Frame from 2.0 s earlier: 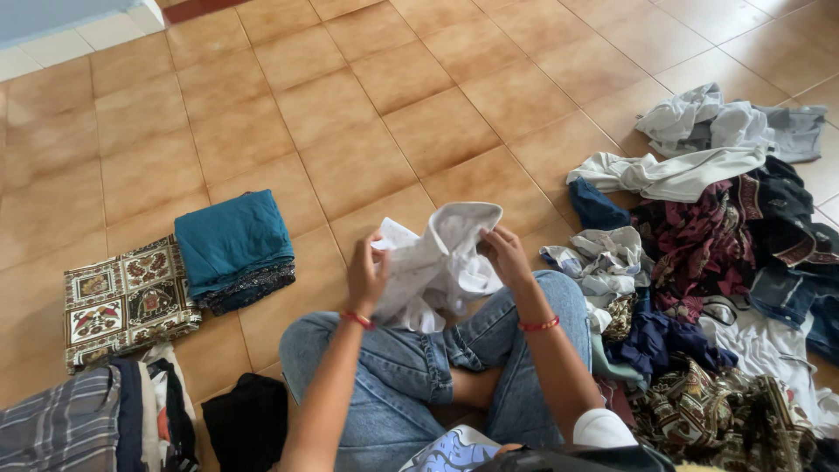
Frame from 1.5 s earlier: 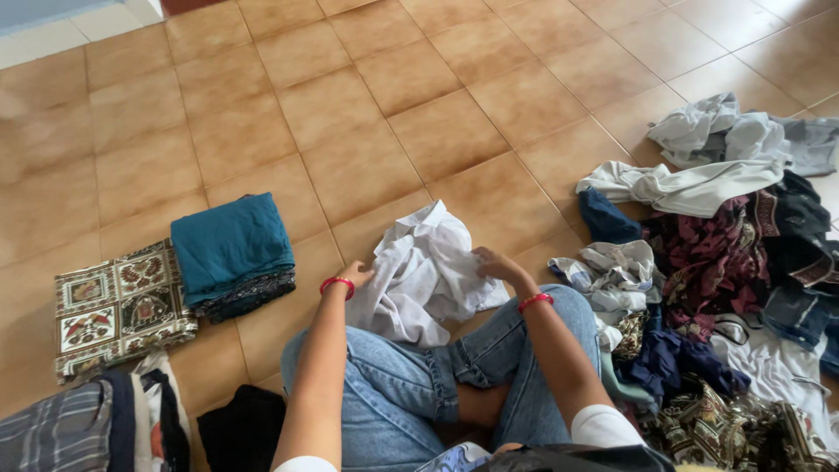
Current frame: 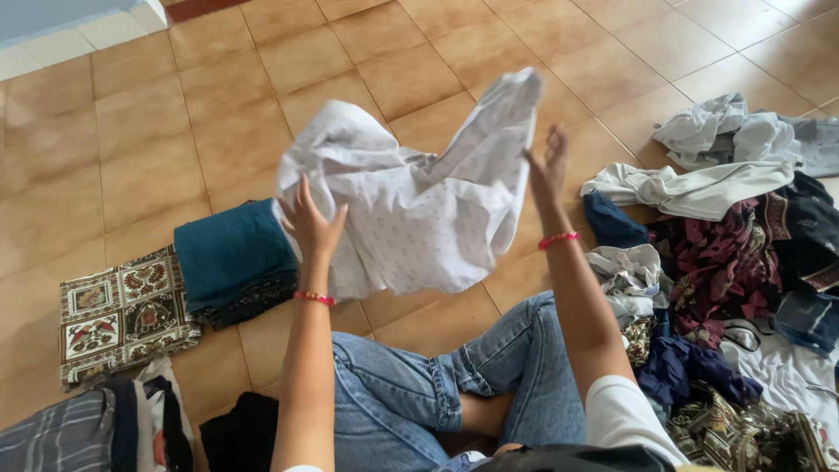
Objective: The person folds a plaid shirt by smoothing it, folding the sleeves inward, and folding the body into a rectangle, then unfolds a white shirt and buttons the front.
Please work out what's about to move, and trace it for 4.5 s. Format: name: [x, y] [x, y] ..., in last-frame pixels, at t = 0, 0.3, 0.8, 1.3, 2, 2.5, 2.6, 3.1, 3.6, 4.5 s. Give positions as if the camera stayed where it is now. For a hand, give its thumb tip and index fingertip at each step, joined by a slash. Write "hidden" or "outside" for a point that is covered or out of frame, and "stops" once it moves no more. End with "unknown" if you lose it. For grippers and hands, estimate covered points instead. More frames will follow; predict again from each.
white button-up shirt: [413, 210] [410, 211] [414, 215] [415, 205] [413, 217] [412, 225] [414, 226] [441, 203] [456, 321] [425, 161]
left hand: [347, 207]/[302, 177] [361, 269]/[344, 276] [382, 294]/[377, 280] [360, 251]/[364, 241] [372, 264]/[363, 259] [395, 302]/[399, 274] [390, 294]/[389, 278] [366, 248]/[360, 245] [430, 401]/[445, 401] [334, 247]/[331, 231]
right hand: [524, 149]/[559, 123] [483, 242]/[495, 229] [540, 212]/[556, 200] [462, 257]/[452, 229] [509, 254]/[516, 252] [490, 249]/[491, 243] [493, 240]/[496, 240] [590, 215]/[580, 222] [505, 231]/[515, 227] [584, 178]/[588, 171]

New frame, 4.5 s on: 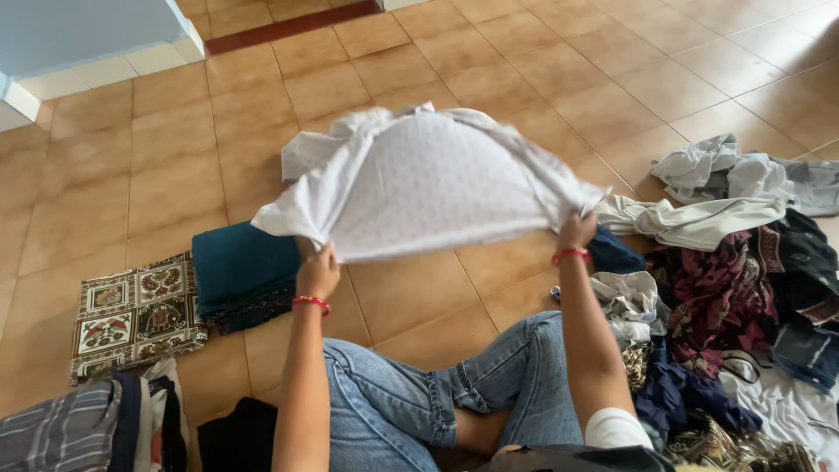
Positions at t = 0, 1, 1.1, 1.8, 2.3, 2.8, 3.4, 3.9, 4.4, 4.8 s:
white button-up shirt: [426, 181] [434, 231] [435, 230] [431, 226] [434, 223] [423, 224] [419, 227] [425, 232] stops
left hand: [335, 257]/[333, 243] [322, 284]/[319, 291] [318, 270]/[316, 275] [318, 279]/[299, 280] [377, 238]/[374, 234] [358, 285]/[349, 285] [359, 319]/[345, 322] [402, 305]/[392, 307] [439, 340]/[430, 332] [429, 324]/[429, 323]
right hand: [578, 204]/[583, 198] [566, 253]/[563, 263] [565, 250]/[559, 259] [568, 243]/[561, 245] [540, 232]/[537, 231] [502, 266]/[508, 265] [507, 276]/[505, 275] [514, 281]/[518, 281] [502, 300]/[504, 298] [443, 327]/[436, 317]

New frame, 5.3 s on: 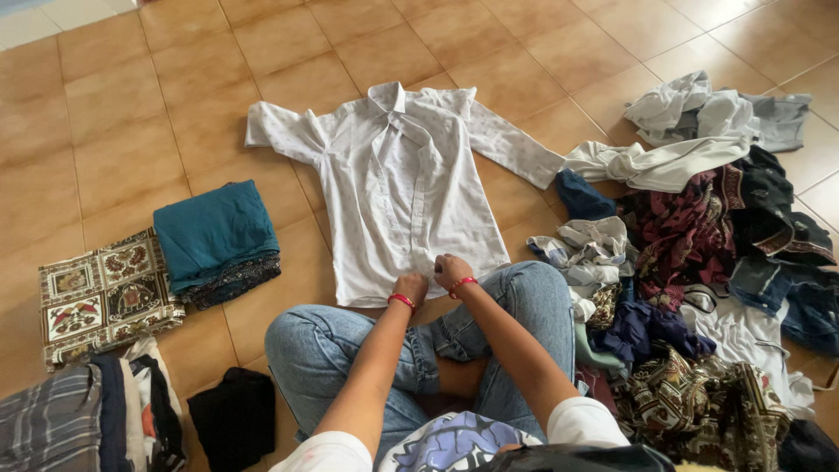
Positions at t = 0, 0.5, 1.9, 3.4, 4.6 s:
right hand: [437, 274]/[438, 270] [439, 281]/[433, 279] [487, 241]/[492, 241] [426, 272]/[436, 260] [425, 269]/[425, 265]

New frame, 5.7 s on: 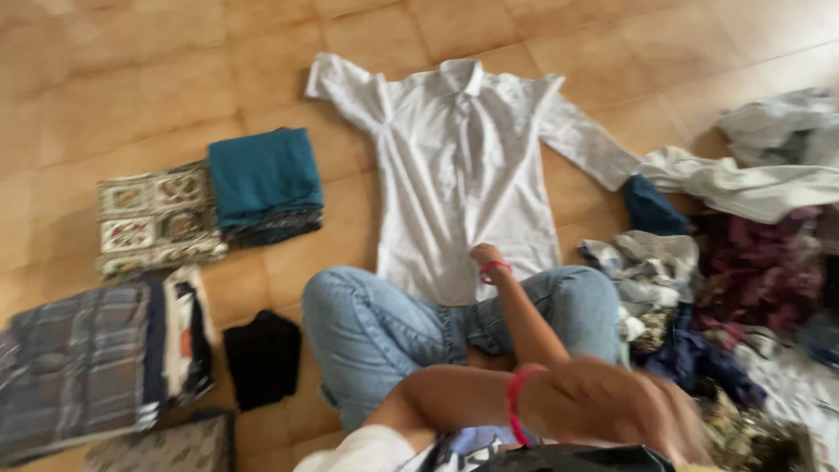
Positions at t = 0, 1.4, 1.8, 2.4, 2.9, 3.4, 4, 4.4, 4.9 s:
right hand: [466, 256]/[467, 253] [467, 248]/[468, 246] [467, 247]/[468, 246] [467, 245]/[469, 242] [467, 242]/[470, 241] [465, 242]/[468, 241] [464, 244]/[465, 240] [469, 237]/[467, 243] [462, 244]/[464, 243]

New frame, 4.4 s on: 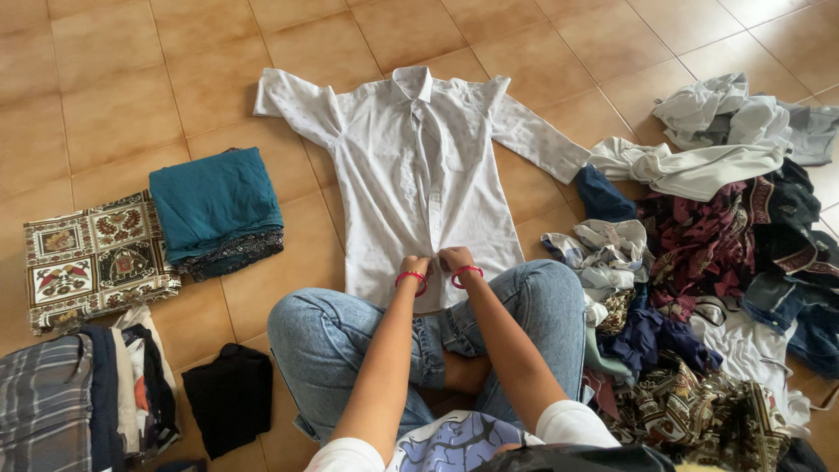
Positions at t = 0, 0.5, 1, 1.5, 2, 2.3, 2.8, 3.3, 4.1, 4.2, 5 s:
white button-up shirt: [423, 187] [424, 187] [422, 186] [421, 187] [422, 187] [421, 188] [423, 189] [423, 189] [430, 194] [428, 196] [426, 218]
left hand: [431, 256]/[430, 262] [432, 256]/[436, 257] [434, 249]/[436, 259] [435, 250]/[428, 260] [436, 251]/[432, 257] [435, 251]/[431, 256] [436, 253]/[431, 261] [435, 252]/[432, 260] [398, 238]/[392, 239] [368, 230]/[365, 232] [369, 251]/[365, 252]
right hand: [435, 248]/[434, 254] [429, 256]/[431, 255] [427, 257]/[431, 255] [428, 262]/[433, 258] [426, 260]/[431, 256] [425, 262]/[431, 257] [429, 262]/[437, 256] [431, 252]/[431, 256] [485, 227]/[486, 221] [503, 223]/[507, 218] [499, 236]/[500, 232]

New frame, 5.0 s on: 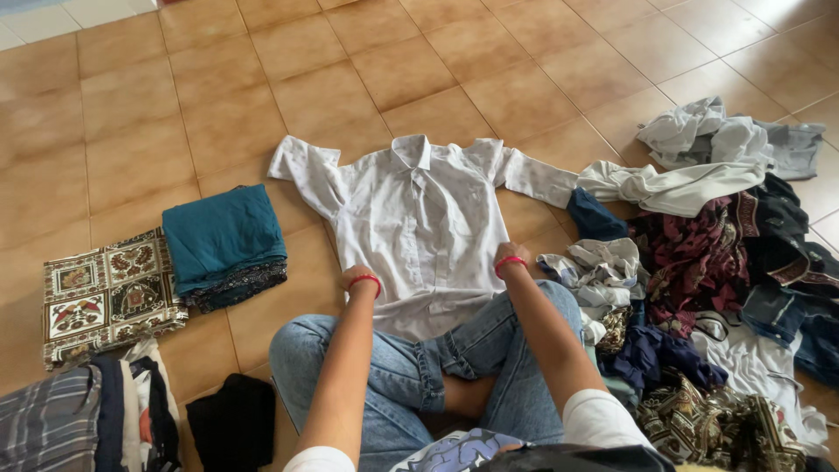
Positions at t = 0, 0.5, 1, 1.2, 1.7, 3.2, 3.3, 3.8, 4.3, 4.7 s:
left hand: [368, 276]/[365, 278] [430, 325]/[420, 323] [432, 324]/[427, 324] [420, 305]/[418, 304] [423, 286]/[420, 285] [433, 266]/[436, 270] stops
right hand: [493, 256]/[494, 253] [436, 318]/[448, 308] [440, 327]/[455, 321] [433, 293]/[440, 288] [432, 292]/[446, 269] [430, 272]/[431, 270] stops

